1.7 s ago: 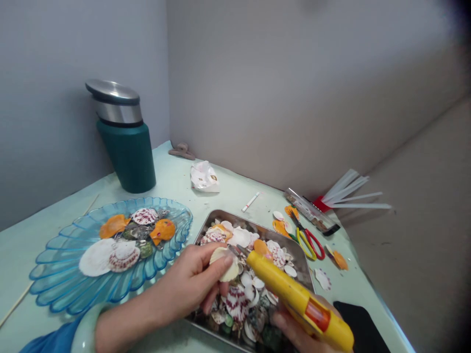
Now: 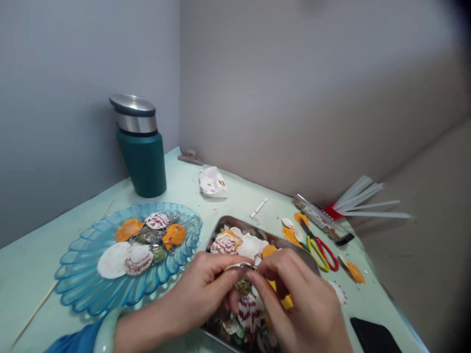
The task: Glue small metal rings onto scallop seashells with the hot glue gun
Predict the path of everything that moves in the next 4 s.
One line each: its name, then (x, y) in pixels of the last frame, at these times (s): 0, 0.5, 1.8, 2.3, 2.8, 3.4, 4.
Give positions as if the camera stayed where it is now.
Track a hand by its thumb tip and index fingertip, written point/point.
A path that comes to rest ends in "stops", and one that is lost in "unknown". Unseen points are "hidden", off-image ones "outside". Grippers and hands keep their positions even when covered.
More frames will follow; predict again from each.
yellow hot glue gun: (278, 292) (278, 292) (278, 292) (281, 303) (274, 297) (277, 300) (279, 300)
cream scallop shell with metal fitting: (240, 268) (239, 268) (250, 281) (246, 272) (239, 265) (146, 237) (158, 241)
left hand: (245, 268)/(255, 283) (244, 271)/(254, 289) (246, 273)/(266, 283) (255, 292)/(255, 248) (242, 283)/(238, 232) (152, 242)/(140, 217) (156, 248)/(157, 218)
right hand: (261, 274)/(261, 281) (260, 280)/(261, 282) (272, 271)/(277, 285) (306, 318)/(303, 305) (287, 317)/(283, 288) (289, 321)/(286, 291) (293, 321)/(288, 293)

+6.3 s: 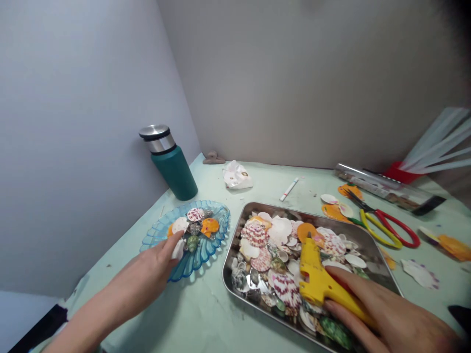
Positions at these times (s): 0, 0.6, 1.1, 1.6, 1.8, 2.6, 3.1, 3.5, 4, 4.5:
yellow hot glue gun: (318, 279) (317, 279) (317, 278) (317, 277) (319, 278) (317, 278) (316, 277) (320, 276) (363, 262) (360, 259)
left hand: (174, 256)/(183, 233) (181, 241)/(185, 212) (180, 252)/(193, 218) unknown

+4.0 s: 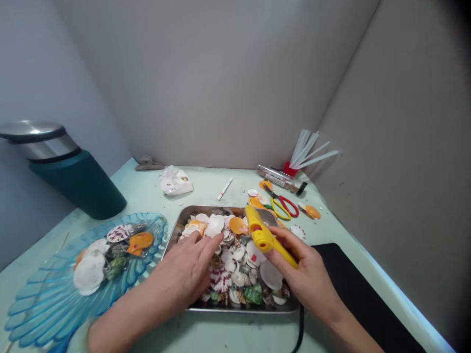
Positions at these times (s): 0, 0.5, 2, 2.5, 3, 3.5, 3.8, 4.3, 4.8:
yellow hot glue gun: (263, 236) (264, 234) (268, 232) (249, 254) (241, 263) (232, 275) stops
small thin metal ring: hidden hidden (208, 236) (201, 245) (205, 252) (196, 245) (197, 246) (169, 238) (174, 241)
small white scallop shell: hidden hidden hidden hidden hidden hidden hidden (173, 264) (185, 263)
left hand: (200, 263)/(221, 238) (219, 272)/(237, 249) (201, 244)/(216, 223) (200, 243)/(206, 226) (198, 252)/(203, 222) (193, 239)/(199, 222) (192, 242)/(198, 225) (166, 235)/(165, 222) (171, 239)/(172, 228)
right hand: (266, 248)/(264, 232) (266, 246)/(266, 231) (271, 245)/(269, 230) (263, 267)/(254, 247) (213, 255)/(210, 262) (219, 246)/(222, 259) (216, 245)/(220, 259) (194, 265)/(194, 261) (207, 259)/(211, 261)

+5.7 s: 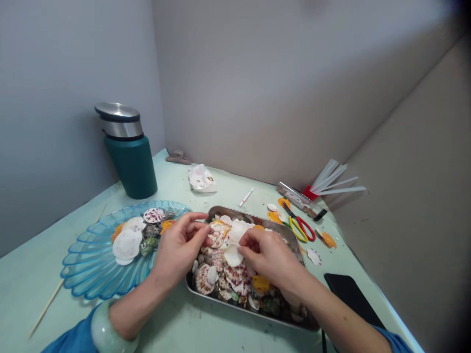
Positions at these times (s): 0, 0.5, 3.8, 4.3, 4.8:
yellow hot glue gun: (261, 283) (265, 271) hidden hidden hidden
small thin metal ring: (210, 228) (214, 233) (234, 225) (236, 225) (236, 228)
small white scallop shell: (233, 256) (228, 247) stops
left hand: (211, 226)/(207, 219) (217, 227)/(211, 222) (230, 224)/(227, 221) (230, 223)/(226, 223) (238, 224)/(226, 221)
right hand: (243, 247)/(241, 250) (279, 284)/(275, 266) unknown

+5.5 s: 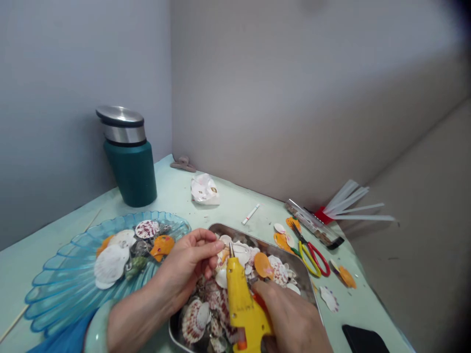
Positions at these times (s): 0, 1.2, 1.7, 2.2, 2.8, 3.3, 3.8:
yellow hot glue gun: (243, 304) (276, 295) (271, 294) (269, 296) (270, 300) (267, 303) (268, 296)
right hand: (275, 321)/(253, 294) (260, 315)/(264, 306) (259, 309)/(259, 304) (256, 310)/(257, 306) (259, 309)/(259, 307) (258, 311)/(257, 310) (262, 306)/(260, 298)

